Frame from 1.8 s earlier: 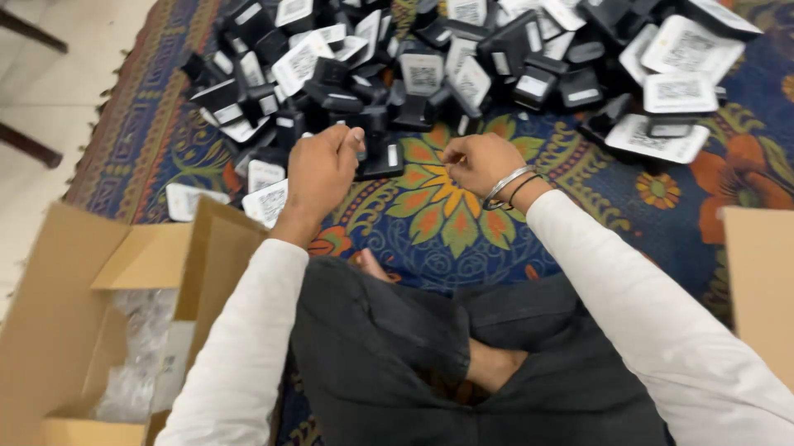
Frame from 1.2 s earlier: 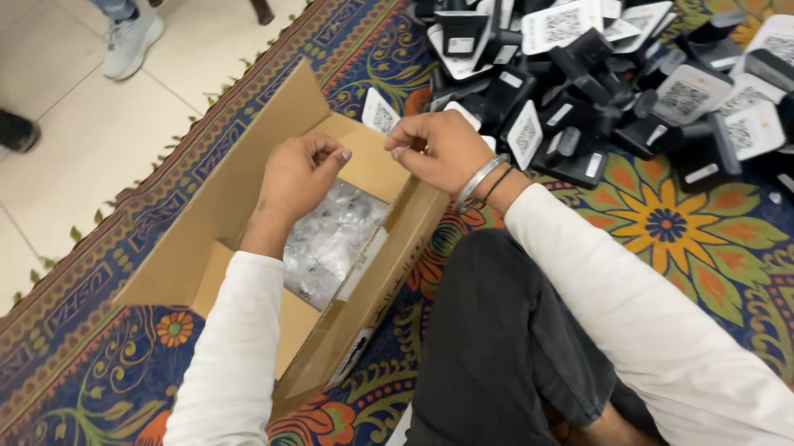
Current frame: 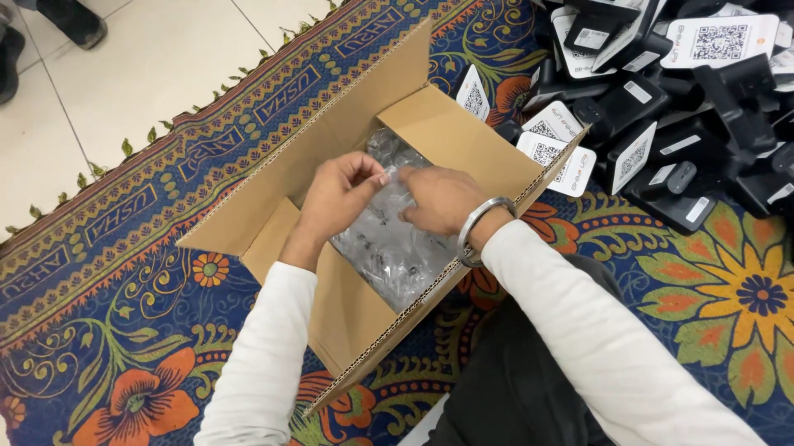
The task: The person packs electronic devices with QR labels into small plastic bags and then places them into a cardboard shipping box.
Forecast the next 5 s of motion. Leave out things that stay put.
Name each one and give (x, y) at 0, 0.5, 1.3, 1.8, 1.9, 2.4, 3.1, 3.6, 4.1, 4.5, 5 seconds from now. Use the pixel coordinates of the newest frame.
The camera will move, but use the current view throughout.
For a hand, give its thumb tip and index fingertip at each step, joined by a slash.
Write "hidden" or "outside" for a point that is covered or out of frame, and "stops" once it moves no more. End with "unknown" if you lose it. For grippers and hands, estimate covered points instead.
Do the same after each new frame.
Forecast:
clear plastic bag: (387, 198) (407, 178) (382, 179) (477, 98) (514, 78) outside (728, 345) (717, 356) (754, 328) (742, 317) (759, 311)
left hand: (383, 180)/(379, 183) (379, 165)/(385, 168) (376, 178)/(388, 176) (417, 141)/(420, 123) (418, 101)/(420, 98) (689, 180)/(701, 157) (675, 311)/(670, 300) (678, 318)/(676, 307) (781, 417)/outside (762, 369)/(764, 364) (743, 300)/(747, 295)
right hand: (406, 217)/(408, 186) (436, 151)/(451, 163) (408, 208)/(458, 114) (522, 124)/(528, 119) (585, 110)/(593, 110) outside (776, 433)/(759, 417) (770, 411)/(774, 407) (776, 392)/(765, 386) (746, 377)/(765, 388) outside

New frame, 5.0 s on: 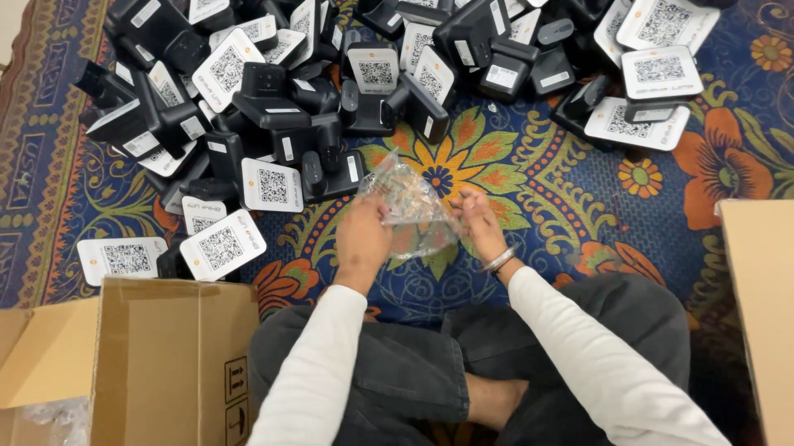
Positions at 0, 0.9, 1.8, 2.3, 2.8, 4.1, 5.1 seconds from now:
clear plastic bag: (409, 208) (399, 191) (400, 206) (380, 209) (351, 185) (450, 185) (460, 197)
black device with white QR label: (419, 109) (452, 148) (476, 210) (468, 203) (429, 258) (465, 219) (458, 199)
left hand: (384, 218)/(383, 212) (380, 171)/(367, 181) (405, 195)/(389, 201) (394, 199)/(390, 196) (413, 211)/(413, 208) (442, 250)/(443, 245) (455, 251)/(456, 230)
right hand: (462, 204)/(457, 193) (478, 171)/(481, 156) (484, 221)/(508, 194) (486, 221)/(487, 206) (448, 266)/(446, 245) (487, 228)/(479, 228) (477, 229)/(473, 214)

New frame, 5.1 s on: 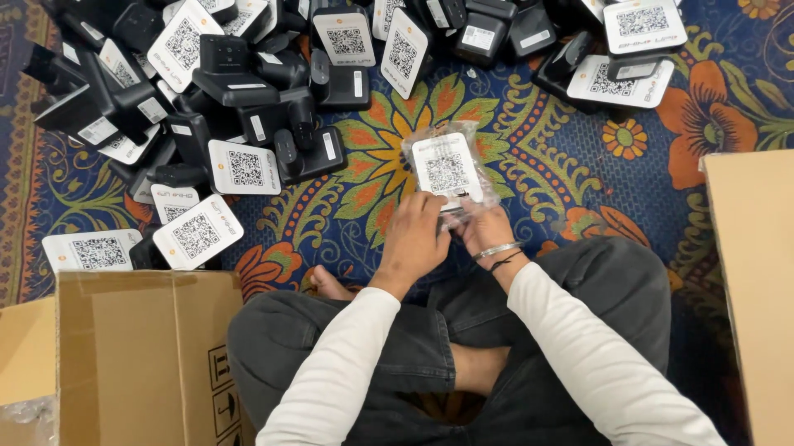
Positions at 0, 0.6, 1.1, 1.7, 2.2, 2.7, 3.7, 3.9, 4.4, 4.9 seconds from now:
clear plastic bag: (449, 167) (425, 176) (441, 181) (422, 199) (399, 189) (395, 198) (432, 205) (430, 208) (436, 200) (437, 198)
black device with white QR label: (447, 170) (418, 183) (433, 172) (408, 178) (371, 174) (381, 183) (431, 205) (430, 208) (427, 199) (441, 195)
left hand: (446, 222)/(446, 201) (468, 219)/(471, 205) (475, 245)/(467, 221) (399, 185)/(410, 190) (376, 183)/(373, 176) (383, 192)/(379, 181) (410, 214)/(396, 202) (406, 216)/(403, 195) (411, 219)/(404, 208) (425, 231)/(436, 205)
right hand: (467, 200)/(462, 185) (452, 217)/(448, 210) (453, 195)/(447, 179) (439, 196)/(428, 184) (470, 185)/(483, 186) (477, 184)/(478, 181) (445, 202)/(463, 195) (448, 214)/(446, 189) (484, 205)/(507, 187) (458, 199)/(455, 183)

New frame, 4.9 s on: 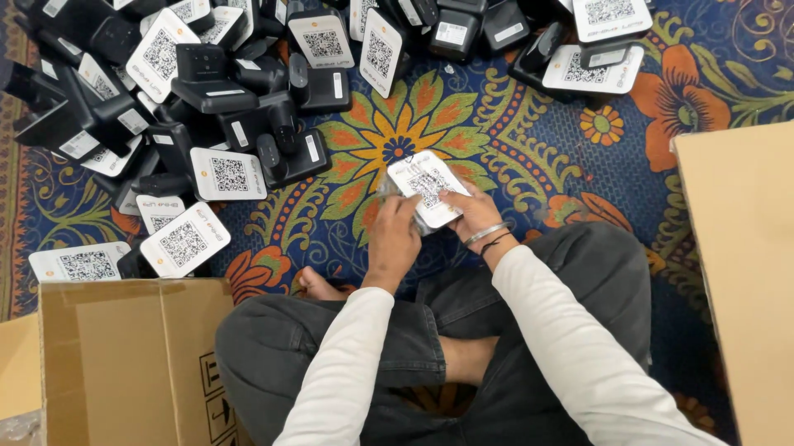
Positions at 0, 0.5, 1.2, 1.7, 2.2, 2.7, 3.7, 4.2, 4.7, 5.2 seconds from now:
clear plastic bag: (424, 192) (529, 126) outside outside outside outside hidden hidden hidden hidden
black device with white QR label: (428, 190) (529, 126) outside outside outside outside hidden hidden hidden hidden
clear plastic bag: hidden hidden hidden hidden hidden hidden hidden (83, 431) outside outside
left hand: (414, 225)/(423, 199) (524, 150)/(520, 163) outside (793, 228)/outside outside (771, 213)/outside outside (129, 407)/(111, 399) outside outside
right hand: (444, 193)/(441, 178) (563, 150)/(569, 123) outside outside outside outside (123, 275)/(122, 247) (73, 438)/(68, 426) outside outside

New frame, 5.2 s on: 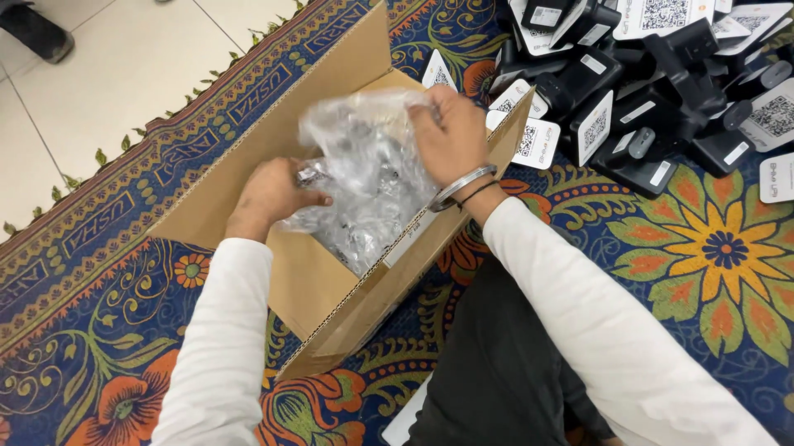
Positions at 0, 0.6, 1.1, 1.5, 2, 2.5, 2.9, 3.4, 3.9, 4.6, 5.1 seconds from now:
clear plastic bag: (362, 149) (488, 97) (688, 184) (643, 263) (641, 283) (663, 286) (652, 269) (656, 267) (674, 252) (680, 252) (648, 257)
black device with white QR label: (778, 177) (778, 177) (778, 177) (778, 177) (778, 177) (778, 177) (778, 177) (778, 177) (778, 177) (787, 224) (741, 303)
left hand: (326, 205)/(314, 168) (399, 186)/(401, 168) (655, 113)/(655, 123) (640, 202)/(643, 211) (642, 223)/(646, 226) (707, 358)/(695, 312) (671, 275)/(663, 271) (662, 283)/(659, 275) (678, 222)/(668, 222) (668, 227)/(671, 217) (644, 241)/(642, 240)
right hand: (404, 114)/(409, 113) (555, 103)/(559, 100) (751, 239)/(759, 222) (705, 326)/(727, 295) (653, 325)/(654, 326) (707, 307)/(698, 315) (663, 313)/(686, 307) (653, 312)/(663, 306) (746, 225)/(773, 230) (757, 242)/(773, 239) (707, 315)/(693, 312)

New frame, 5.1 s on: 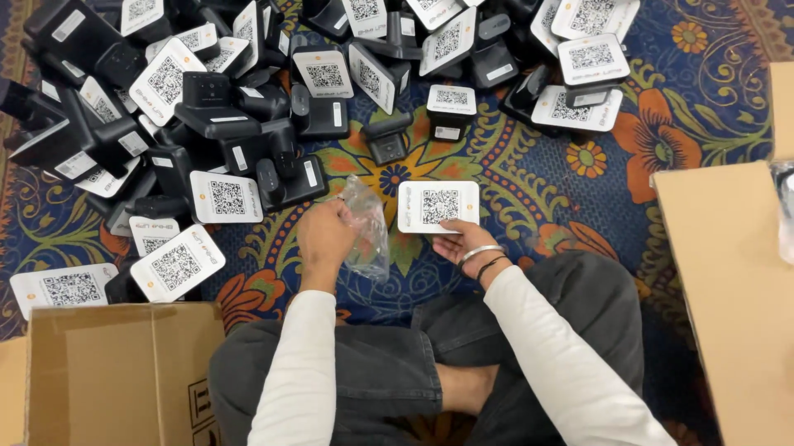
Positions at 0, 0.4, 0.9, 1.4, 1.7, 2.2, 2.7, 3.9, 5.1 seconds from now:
clear plastic bag: (365, 228) (354, 242) (371, 217) (386, 221) (379, 219) (358, 203) (397, 182) (410, 235) (397, 240)
black device with white QR label: (438, 207) (436, 201) (413, 271) (400, 297) (410, 260) (404, 261) (438, 222) (393, 240) (376, 231)
left hand: (350, 221)/(348, 220) (370, 236)/(358, 222) (368, 213)/(366, 220) (369, 204)/(375, 222) (374, 208)/(386, 216) (363, 209)/(365, 204) (416, 236)/(412, 231) (390, 225)/(392, 218) (381, 230)/(379, 224)
right hand: (446, 219)/(444, 219) (462, 203)/(457, 203) (442, 283)/(425, 261) (438, 288)/(426, 267) (441, 260)/(429, 246) (433, 262)/(428, 245) (452, 236)/(448, 225) (415, 263)/(425, 215) (432, 253)/(433, 253)

